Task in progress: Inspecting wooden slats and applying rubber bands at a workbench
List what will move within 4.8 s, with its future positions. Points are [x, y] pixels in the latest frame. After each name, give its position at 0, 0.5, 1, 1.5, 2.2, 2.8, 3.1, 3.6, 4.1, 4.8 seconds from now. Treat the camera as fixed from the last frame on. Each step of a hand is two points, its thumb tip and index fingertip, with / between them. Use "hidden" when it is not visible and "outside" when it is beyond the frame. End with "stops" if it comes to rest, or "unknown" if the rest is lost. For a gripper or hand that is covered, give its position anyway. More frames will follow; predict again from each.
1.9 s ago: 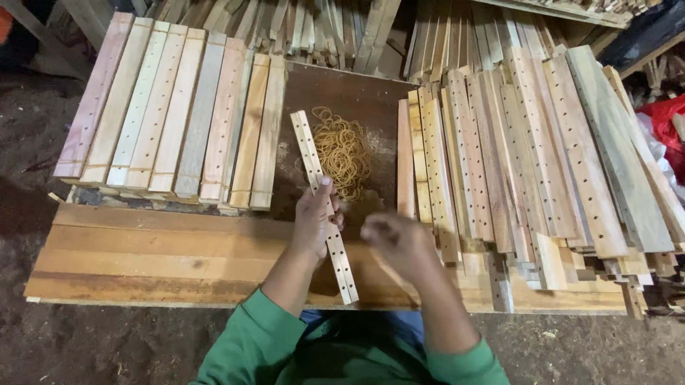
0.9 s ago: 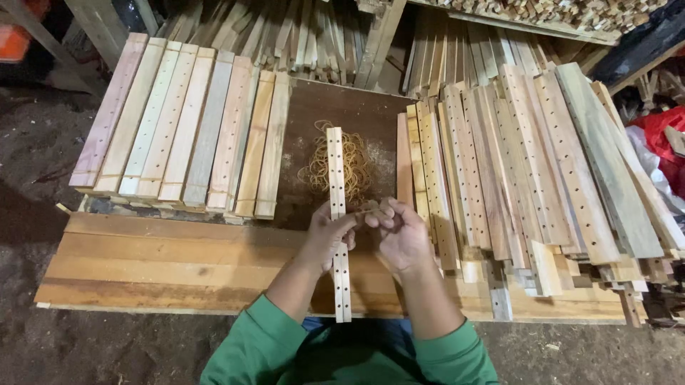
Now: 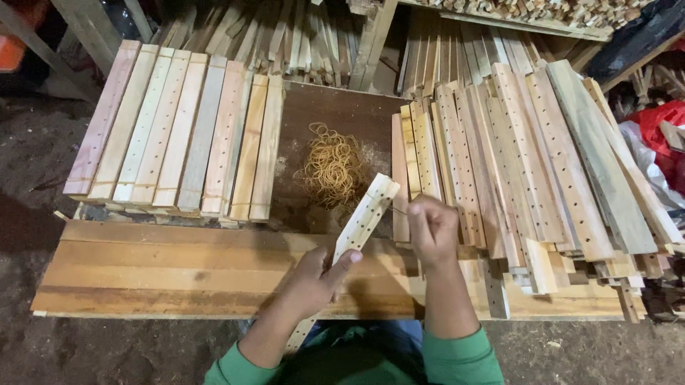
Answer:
pair of drilled wooden slats: [342, 255] [346, 255] [345, 270] [349, 268] [347, 274] [344, 280] [338, 281] [330, 290] [330, 291] [324, 298]
yellow rubber band: [390, 203] [391, 196] [397, 220] [396, 216] [399, 221] [403, 233] [401, 238] [403, 254] [404, 260] [408, 268]
left hand: [357, 251]/[355, 257] [362, 261]/[335, 280] [366, 276]/[349, 280] [367, 274]/[344, 293] [372, 280]/[351, 288] [365, 286]/[340, 295] [361, 290]/[329, 296] [355, 301]/[320, 302] [354, 305]/[319, 306] [353, 309]/[335, 262]
right hand: [415, 203]/[421, 231] [425, 192]/[423, 174] [414, 210]/[400, 198] [386, 239]/[374, 208] [424, 228]/[388, 205] [407, 243]/[399, 215] [419, 246]/[402, 212] [399, 269]/[400, 247] [398, 278]/[393, 248] [406, 283]/[403, 259]

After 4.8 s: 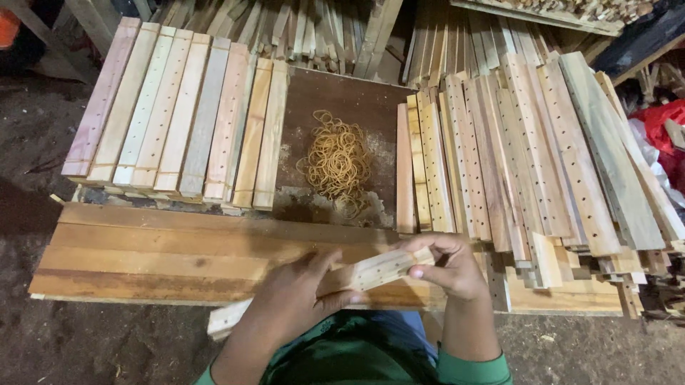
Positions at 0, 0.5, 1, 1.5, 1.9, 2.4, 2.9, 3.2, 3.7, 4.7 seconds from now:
pair of drilled wooden slats: [326, 287] [267, 222] [307, 252] [317, 255] [328, 240] [343, 254] [328, 257] [340, 250] [352, 267] [353, 261]
yellow rubber band: [412, 259] [379, 297] [344, 337] [336, 342] hidden hidden hidden hidden hidden hidden
yellow rubber band: hidden hidden [358, 175] [362, 180] [376, 178] [374, 207] [374, 220] [380, 210] [386, 230] [392, 215]
left hand: [357, 298]/[339, 251] [224, 217]/[204, 175] [287, 183]/[298, 192] [297, 194]/[319, 196] [337, 209]/[331, 194] [363, 240]/[361, 223] [339, 221]/[346, 212] [356, 224]/[359, 211] [377, 253]/[369, 252] [378, 262]/[373, 251]
right hand: [410, 274]/[407, 250] [368, 258]/[365, 244] [356, 183]/[361, 177] [366, 171]/[368, 163] [386, 187]/[392, 160] [379, 221]/[384, 189] [458, 220]/[447, 259] [417, 206]/[419, 175] [396, 222]/[390, 213] [395, 225]/[390, 192]

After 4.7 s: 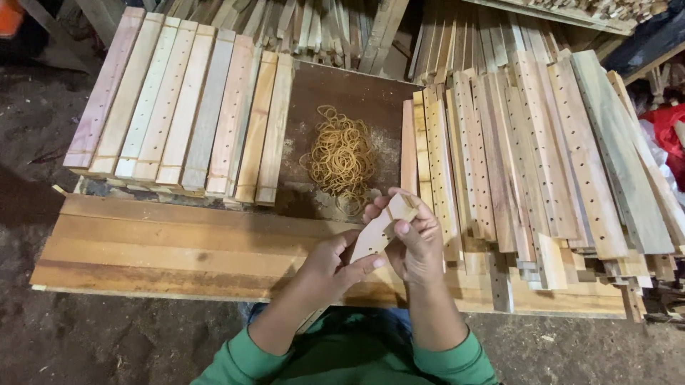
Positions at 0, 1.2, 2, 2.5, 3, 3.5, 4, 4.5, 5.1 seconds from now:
pair of drilled wooden slats: [353, 260] [259, 118] [247, 116] stops
pinkish drilled wooden slat: [545, 143] [545, 143] [545, 143] [545, 143] [545, 143] [537, 143] [344, 194] [354, 204] [309, 185]
pale tan drilled wooden slat: [526, 161] [526, 161] [526, 161] [526, 161] [526, 161] [526, 161] [526, 161] [511, 147] [316, 176]
yellow rubber band: hidden [253, 187] [239, 179] stops
yellow rubber band: [394, 214] [267, 42] [257, 48] stops
left hand: [378, 262]/[374, 250] [256, 208]/[227, 186] [244, 201]/[222, 190] [249, 199]/[222, 192] [393, 240]/[388, 225] [403, 250]/[401, 239] [368, 210]/[371, 194] [350, 208]/[376, 202] [314, 203]/[344, 202]
right hand: [397, 224]/[392, 190] [271, 115]/[278, 103] [255, 130]/[263, 137] [291, 171]/[296, 154] [468, 219]/[489, 209] [543, 217]/[562, 211] [531, 255]/[548, 249] [538, 273]/[534, 265] [365, 271]/[368, 252]

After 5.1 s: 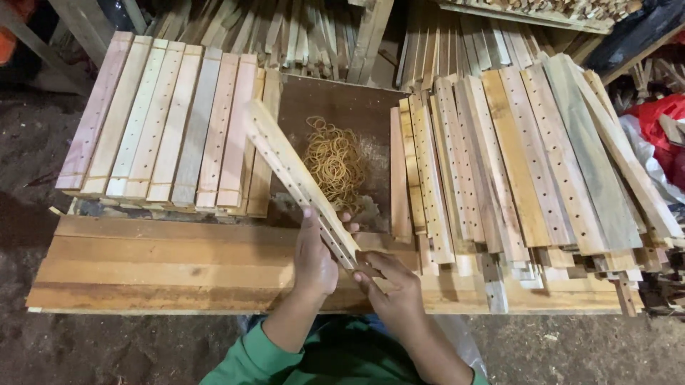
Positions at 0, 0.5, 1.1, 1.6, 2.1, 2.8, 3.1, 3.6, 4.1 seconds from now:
pinkish drilled wooden slat: [300, 192] [309, 210] [300, 205] [302, 200] [291, 211] [312, 231] [314, 235] [311, 231] [305, 236]
pale tan drilled wooden slat: [306, 184] [314, 199] [308, 201] [311, 198] [298, 208] [320, 231] [321, 235] [319, 229] [312, 236]
left hand: [304, 211]/[334, 208] [315, 199]/[323, 200] [310, 203]/[316, 202] [319, 212]/[323, 218] [288, 200]/[303, 196] [313, 206]/[324, 209] [315, 209]/[326, 212] [303, 208]/[320, 212] [295, 202]/[312, 202]
right hand: [357, 275]/[360, 256] [346, 294]/[342, 270] [340, 316]/[342, 273] [338, 297]/[340, 274] [331, 305]/[332, 284] [371, 210]/[364, 208] [367, 202]/[364, 205] [354, 224]/[354, 211] [335, 257]/[335, 237]

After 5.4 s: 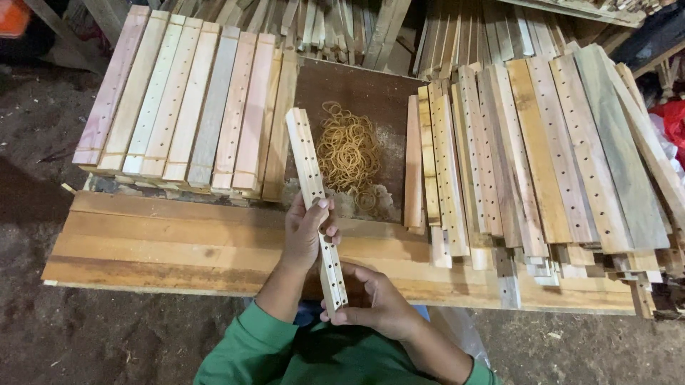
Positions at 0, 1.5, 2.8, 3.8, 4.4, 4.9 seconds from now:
pinkish drilled wooden slat: [315, 210] [334, 235] [359, 267] [357, 265] [335, 255] [331, 240]
pale tan drilled wooden slat: [323, 207] [341, 236] [366, 269] [365, 267] [340, 252] [335, 239]
yellow rubber band: hidden [381, 195] [392, 186] [404, 189] [415, 182] [392, 186]
left hand: [326, 202]/[325, 196] [352, 223]/[353, 229] [371, 257]/[385, 256] [374, 255]/[390, 261] [357, 256]/[343, 238] [354, 242]/[337, 252]
right hand: [332, 319]/[325, 271] [394, 202]/[391, 192] [390, 186]/[385, 173] [395, 195]/[396, 167] [395, 186]/[402, 166] [425, 203]/[414, 227]

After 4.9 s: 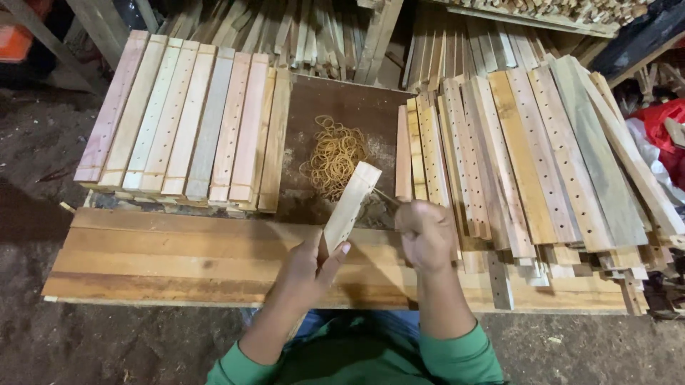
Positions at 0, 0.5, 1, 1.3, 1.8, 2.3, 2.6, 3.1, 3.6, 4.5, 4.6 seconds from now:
pinkish drilled wooden slat: [324, 248] [326, 252] [327, 273] [334, 273] [335, 274] [338, 274] [341, 273] [326, 271] [284, 251] [313, 254] [310, 265]
pale tan drilled wooden slat: [329, 247] [329, 249] [331, 270] [339, 271] [339, 273] [341, 273] [345, 272] [326, 265] [284, 244] [314, 250] [312, 262]
yellow rubber band: [381, 194] [377, 186] [397, 215] [386, 210] [387, 217] [388, 217] [393, 215] [394, 225] [397, 225] hidden hidden
left hand: [347, 249]/[331, 260] [338, 259]/[324, 229] [352, 277]/[336, 262] [355, 273]/[340, 269] [355, 278]/[349, 277] [356, 280]/[350, 277] [362, 278]/[359, 269] [346, 279]/[327, 263] [255, 261]/[251, 212] [351, 240]/[328, 229] [348, 258]/[331, 227]
right hand: [413, 209]/[404, 233] [400, 189]/[389, 173] [390, 204]/[389, 204] [394, 213]/[373, 207] [389, 221]/[370, 211] [391, 231]/[368, 208] [396, 224]/[369, 215] [396, 235]/[393, 209] [398, 229]/[396, 214] [376, 208]/[372, 203] [385, 213]/[381, 197]

